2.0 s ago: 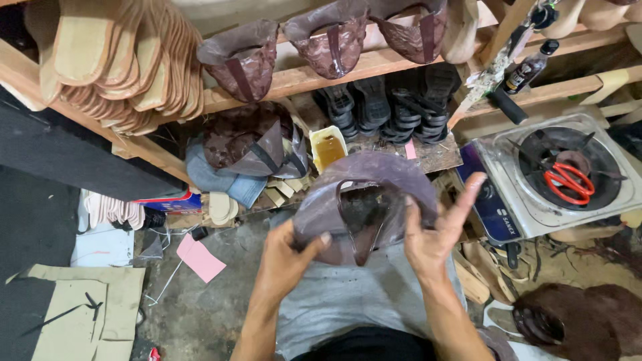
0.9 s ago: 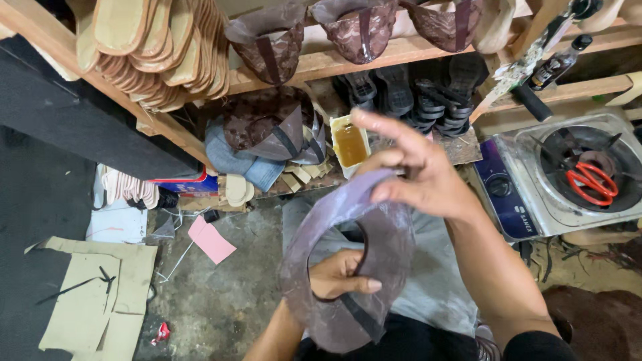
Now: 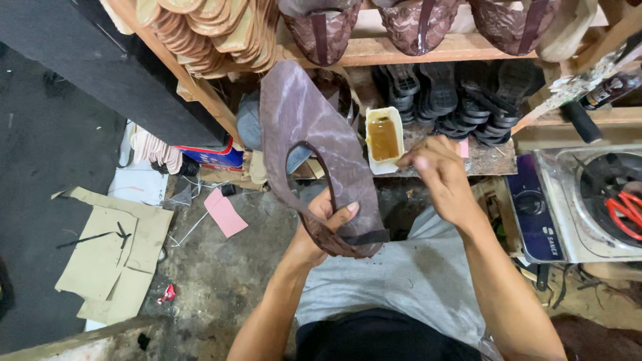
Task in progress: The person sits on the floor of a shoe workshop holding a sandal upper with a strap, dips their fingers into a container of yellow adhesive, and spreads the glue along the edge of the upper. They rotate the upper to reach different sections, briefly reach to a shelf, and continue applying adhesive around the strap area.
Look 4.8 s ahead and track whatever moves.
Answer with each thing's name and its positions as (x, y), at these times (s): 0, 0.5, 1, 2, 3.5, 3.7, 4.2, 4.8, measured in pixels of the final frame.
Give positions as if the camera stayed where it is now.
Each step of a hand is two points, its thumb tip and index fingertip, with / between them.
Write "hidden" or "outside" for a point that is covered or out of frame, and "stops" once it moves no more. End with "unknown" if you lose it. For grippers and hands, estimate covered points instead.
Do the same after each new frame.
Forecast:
brown lace shoe upper with dark strap: (326, 155) (337, 146) (350, 158) (356, 183) (297, 297) (377, 250) (369, 260) (372, 250)
left hand: (356, 205)/(362, 183) (375, 205)/(380, 180) (377, 199)/(383, 181) (365, 187)/(359, 162) (371, 202)/(364, 176) (380, 197)/(371, 171) (372, 189)/(360, 167) (374, 190)/(370, 171)
right hand: (418, 167)/(404, 162) (466, 217)/(401, 179) (448, 225)/(405, 176) (414, 226)/(390, 186) (460, 183)/(418, 179) (453, 209)/(405, 191) (442, 212)/(403, 192) (425, 218)/(397, 184)

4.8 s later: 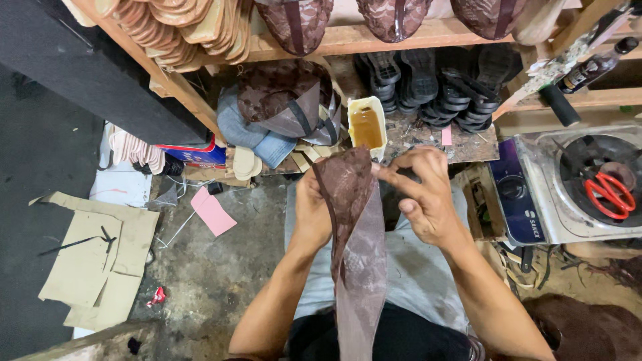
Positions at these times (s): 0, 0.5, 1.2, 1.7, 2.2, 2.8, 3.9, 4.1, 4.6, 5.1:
brown lace shoe upper with dark strap: (356, 241) (347, 233) (325, 244) (327, 242) (333, 249) (330, 252) (341, 248) (346, 245) (335, 239) (326, 238)
left hand: (356, 180)/(352, 162) (347, 173)/(335, 149) (340, 194)/(329, 172) (339, 198)/(328, 167) (353, 209)/(344, 160) (350, 202)/(336, 152) (348, 198)/(358, 190) (349, 200)/(362, 193) (335, 189)/(347, 184) (335, 198)/(342, 190)
right hand: (405, 205)/(378, 173) (412, 219)/(375, 190) (364, 196)/(383, 147) (344, 151)/(364, 133) (428, 174)/(372, 160) (437, 194)/(378, 178) (398, 198)/(374, 179) (401, 194)/(369, 179) (403, 195)/(373, 182) (382, 187)/(381, 143)

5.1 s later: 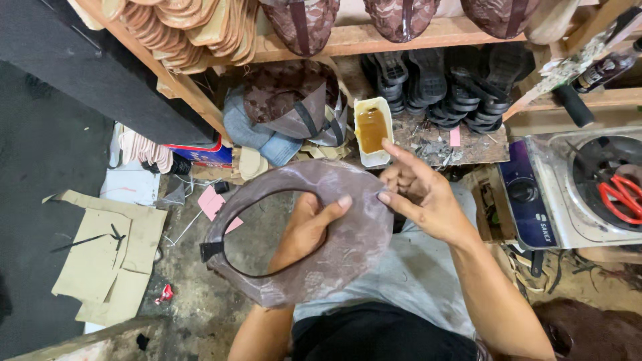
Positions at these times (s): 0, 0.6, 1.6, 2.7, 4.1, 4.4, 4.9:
left hand: (340, 201)/(347, 193) (322, 206)/(333, 203) (330, 208)/(342, 199) (358, 221)/(367, 204) (341, 204)/(348, 188) (331, 197)/(337, 183) (333, 200)/(339, 182)
right hand: (387, 190)/(387, 145) (361, 146)/(382, 142) (432, 177)/(382, 177) (453, 157)/(378, 177) (450, 191)/(385, 176) (437, 202)/(385, 177) (420, 195)/(372, 161)

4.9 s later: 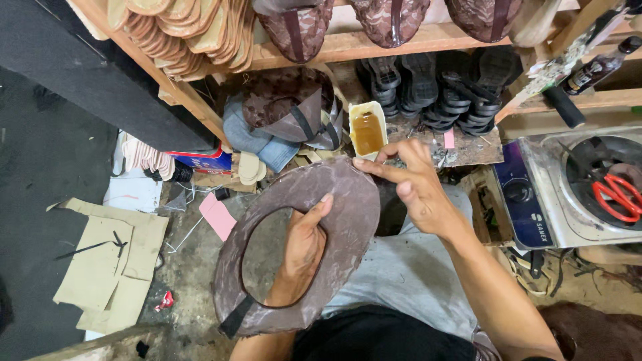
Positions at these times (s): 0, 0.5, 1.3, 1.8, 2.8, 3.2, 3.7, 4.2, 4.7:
brown lace shoe upper with dark strap: (331, 236) (319, 223) (350, 232) (347, 228) (361, 228) (368, 217) (364, 212) (362, 211) (318, 190)
left hand: (328, 199)/(334, 182) (320, 207)/(320, 185) (342, 208)/(344, 190) (333, 205)/(332, 189) (353, 202)/(357, 193) (359, 199)/(368, 202) (363, 195)/(373, 208) (354, 193)/(365, 205) (329, 200)/(332, 194)
right hand: (408, 189)/(363, 159) (369, 153)/(372, 137) (439, 173)/(376, 168) (431, 196)/(379, 178) (387, 220)/(419, 152) (397, 198)/(429, 142) (406, 202)/(394, 166) (409, 202)/(390, 180) (405, 185)/(387, 163)

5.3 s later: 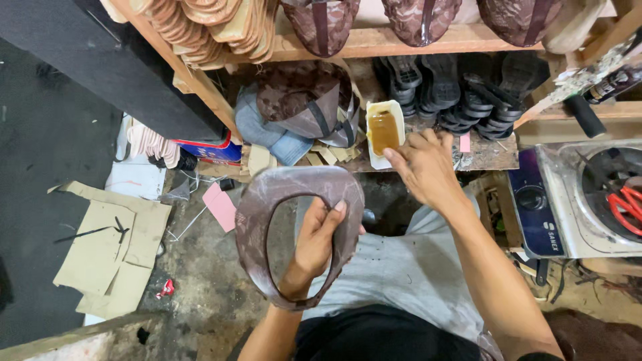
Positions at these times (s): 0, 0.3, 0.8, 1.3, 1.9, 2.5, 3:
brown lace shoe upper with dark strap: (306, 196) (339, 177) (362, 182) (345, 162) (339, 161) (348, 181) (333, 161)
left hand: (342, 208)/(347, 204) (376, 192)/(360, 206) (385, 188)/(384, 175) (373, 176)/(364, 189) (368, 171)/(356, 189) (393, 200)/(389, 201) (375, 171)/(374, 156)
right hand: (386, 159)/(395, 162) (475, 212)/(411, 184) (468, 239)/(414, 193) (446, 266)/(403, 221) (441, 277)/(405, 231) (466, 268)/(420, 207) (452, 273)/(522, 197)

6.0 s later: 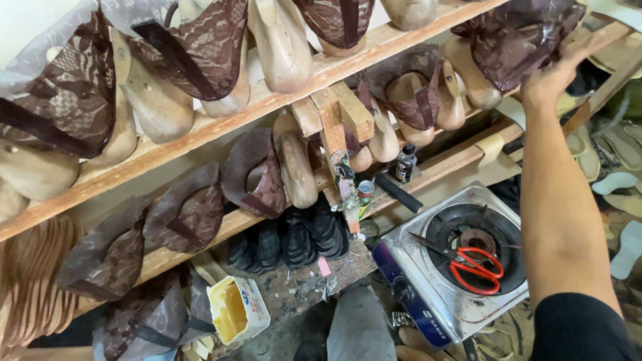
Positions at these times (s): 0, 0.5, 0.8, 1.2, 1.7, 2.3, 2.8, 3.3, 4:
brown lace shoe upper with dark strap: (522, 40) (528, 56) stops
right hand: (538, 41)/outside (565, 56)/(641, 25) (588, 78)/(641, 78) (351, 328)/(380, 288) outside outside/(332, 360) outside/(335, 333) outside/(322, 336) outside/(319, 334)

